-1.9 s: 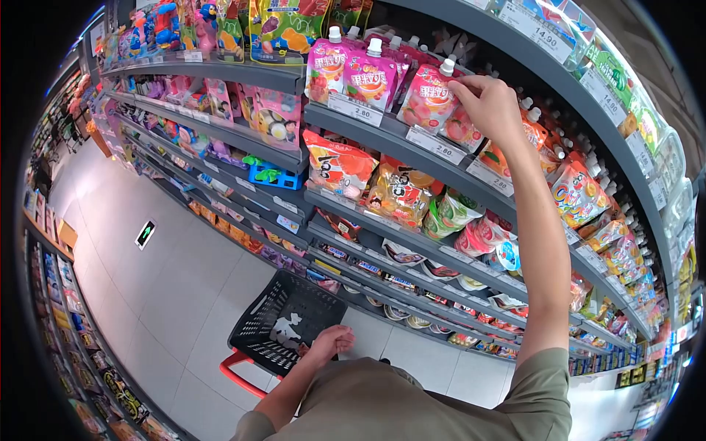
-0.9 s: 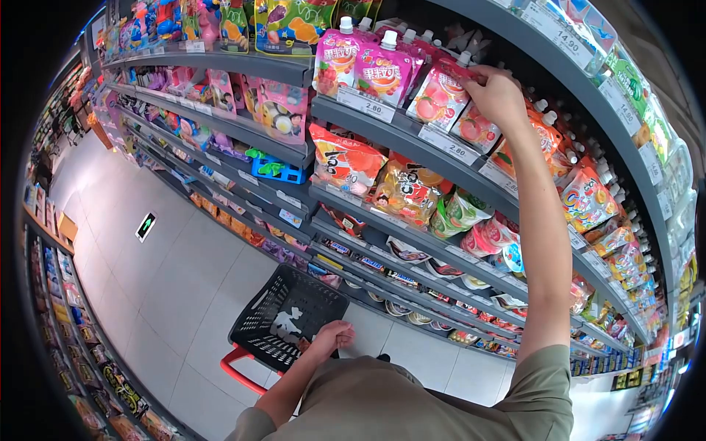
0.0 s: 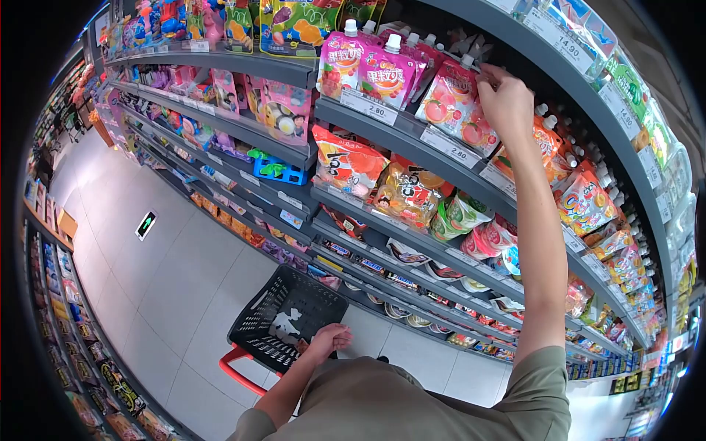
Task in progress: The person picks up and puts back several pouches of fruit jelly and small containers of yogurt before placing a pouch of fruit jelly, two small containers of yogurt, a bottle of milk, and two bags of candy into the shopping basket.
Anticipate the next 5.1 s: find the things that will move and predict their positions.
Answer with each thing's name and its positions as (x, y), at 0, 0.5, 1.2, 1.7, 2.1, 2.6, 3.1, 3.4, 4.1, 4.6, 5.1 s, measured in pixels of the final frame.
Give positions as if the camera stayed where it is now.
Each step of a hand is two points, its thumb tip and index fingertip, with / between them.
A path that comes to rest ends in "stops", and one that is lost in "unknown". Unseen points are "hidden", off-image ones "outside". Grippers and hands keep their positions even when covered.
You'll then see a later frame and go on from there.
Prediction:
orange jelly pouch: (301, 346) (301, 346) (301, 346) (301, 346) (302, 345) (303, 343) (296, 333) (292, 315) (334, 384) (413, 349) (455, 342)
left hand: (344, 328)/(349, 330) (325, 341)/(329, 341) (239, 381)/(233, 381) (243, 362)/(241, 357) (244, 366)/(245, 367) (242, 358)/(246, 361) (245, 364)/(245, 361) (244, 349)/(231, 339) (332, 396)/(334, 378) (409, 364)/(403, 351) (457, 368)/(447, 346)
right hand: (485, 78)/(488, 68) (404, 319)/(401, 315) (369, 340)/(371, 342) (300, 334)/(303, 325) (305, 342)/(308, 344) (310, 348)/(313, 348) (297, 335)/(300, 337) (297, 316)/(303, 315) (337, 376)/(332, 364) (431, 345)/(423, 338) (467, 326)/(459, 329)

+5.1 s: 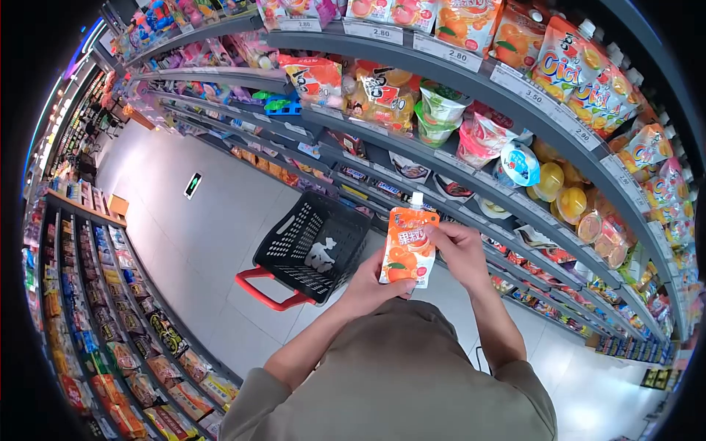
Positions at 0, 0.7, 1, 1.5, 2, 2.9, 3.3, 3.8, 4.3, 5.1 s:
orange jelly pouch: (409, 246) (359, 248) (342, 247) (349, 247) (426, 247) (428, 240) (416, 227) (418, 221) (412, 217) (417, 162)
left hand: (412, 282)/(409, 255) (359, 295)/(364, 254) (340, 292)/(347, 258) (348, 291)/(353, 259) (430, 292)/(428, 262) (421, 280)/(425, 243) (409, 267)/(415, 233) (413, 256)/(415, 226) (406, 251)/(409, 219) (396, 254)/(402, 236)
right hand: (429, 229)/(424, 234) (380, 225)/(376, 235) (362, 225)/(361, 236) (371, 226)/(367, 239) (447, 224)/(439, 235) (438, 219)/(440, 226) (431, 210)/(429, 214) (432, 204)/(429, 209) (429, 199)/(431, 207) (446, 153)/(447, 155)

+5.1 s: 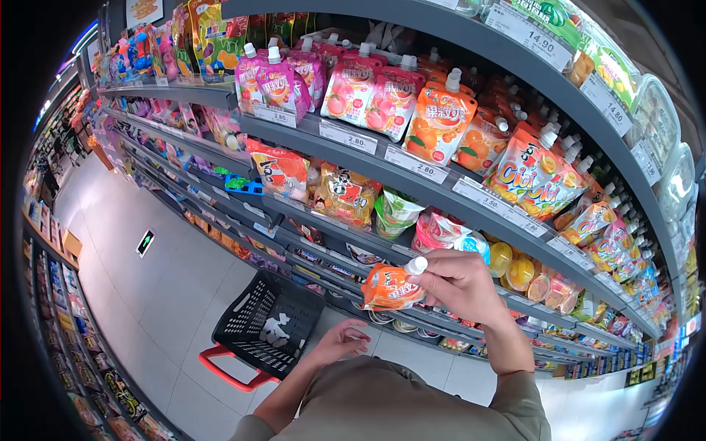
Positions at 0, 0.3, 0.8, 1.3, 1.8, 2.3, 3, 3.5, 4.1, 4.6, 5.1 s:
orange jelly pouch: (393, 287) (398, 277) (500, 130) (496, 134) (500, 128) (495, 135) (480, 150) stops
left hand: (363, 343)/(366, 325) (362, 344)/(364, 329) (361, 346)/(363, 333) (358, 350)/(361, 340) (358, 353)/(360, 342) (359, 353)/(361, 343) (361, 357)/(363, 348) (361, 360)/(362, 351) (360, 358)/(361, 349) (357, 356)/(358, 348) (346, 356)/(346, 346)
right hand: (417, 277)/(417, 276) (425, 268)/(424, 271) (529, 118)/(523, 116) (520, 119)/(515, 116) (525, 116)/(523, 109) (511, 126)/(512, 119) (500, 138)/(509, 127) (495, 122)/(503, 109) (495, 134)/(499, 117) (485, 153)/(486, 144) (389, 295)/(383, 290)

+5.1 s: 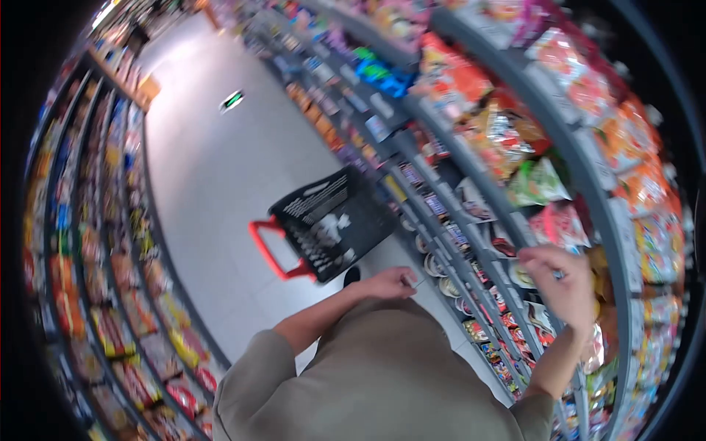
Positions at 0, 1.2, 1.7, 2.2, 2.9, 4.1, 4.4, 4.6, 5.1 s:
black shopping basket with red handle: (333, 224) (333, 224) (333, 224) (336, 223) (333, 235) (340, 344) (352, 354) (368, 368) (401, 405)
left hand: (411, 293)/(415, 283) (328, 289)/(327, 291) (325, 294)/(324, 294) (295, 278)/(298, 262) (320, 309)/(308, 298) (369, 399)/(372, 391) (389, 399)/(383, 398) (419, 411)/(408, 412) (453, 440)/(441, 439)
right hand: (532, 264)/(527, 255) (426, 321)/(425, 326) (429, 365)/(427, 362) (438, 365)/(433, 362) (412, 394)/(409, 392) (456, 436)/(452, 435) (471, 435)/(468, 434) (484, 437)/(480, 435) (513, 429)/(511, 430)

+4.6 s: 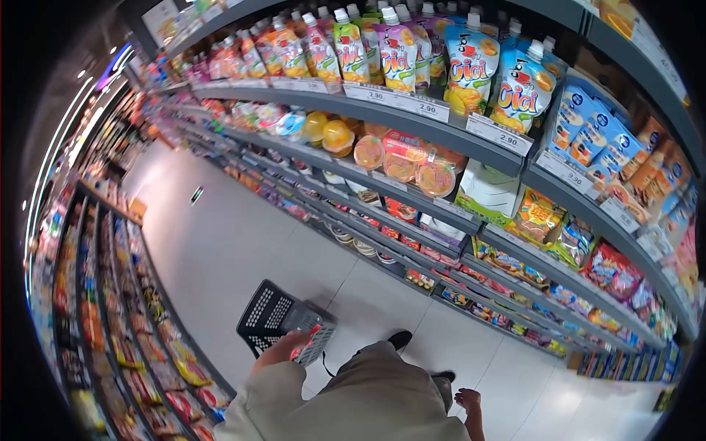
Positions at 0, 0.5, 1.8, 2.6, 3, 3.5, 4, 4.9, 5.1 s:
black shopping basket with red handle: (285, 324) (327, 360) (388, 391) (436, 425) (442, 434) (484, 419) (517, 400) (508, 405) (506, 403)
left hand: (310, 340)/(304, 346) (374, 384)/(364, 387) (455, 431)/(440, 429) outside outside outside outside outside outside
right hand: (461, 390)/(456, 389) (520, 371)/(517, 374) (546, 404)/(543, 404) (567, 412)/(565, 414) (569, 425)/(567, 425) (581, 418)/(579, 419) stops

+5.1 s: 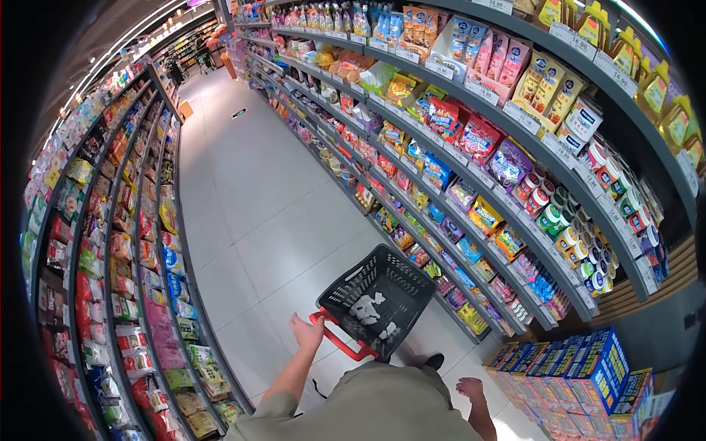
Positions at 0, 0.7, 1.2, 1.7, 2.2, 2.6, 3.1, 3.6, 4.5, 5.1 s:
small yellow container with white lid: (604, 287) (604, 287) (604, 287) (604, 287) (604, 287) (604, 287) (604, 287) (603, 287) (557, 327) (533, 329)
left hand: (319, 317)/(296, 315) (321, 310)/(322, 320) (322, 297)/(319, 306) (325, 294)/(320, 300) (416, 357)/(411, 360) (396, 371)/(392, 373) (412, 348)/(407, 345) (393, 352)/(390, 352) (520, 325)/(517, 327) (533, 317)/(543, 332)
right hand: (460, 379)/(458, 380) (456, 387)/(455, 387) (456, 387)/(453, 388) (464, 386)/(461, 387) (517, 351)/(513, 350) (526, 342)/(522, 341) (531, 332)/(528, 327) (610, 292)/(621, 286) (572, 322)/(571, 316) (558, 322)/(552, 303)

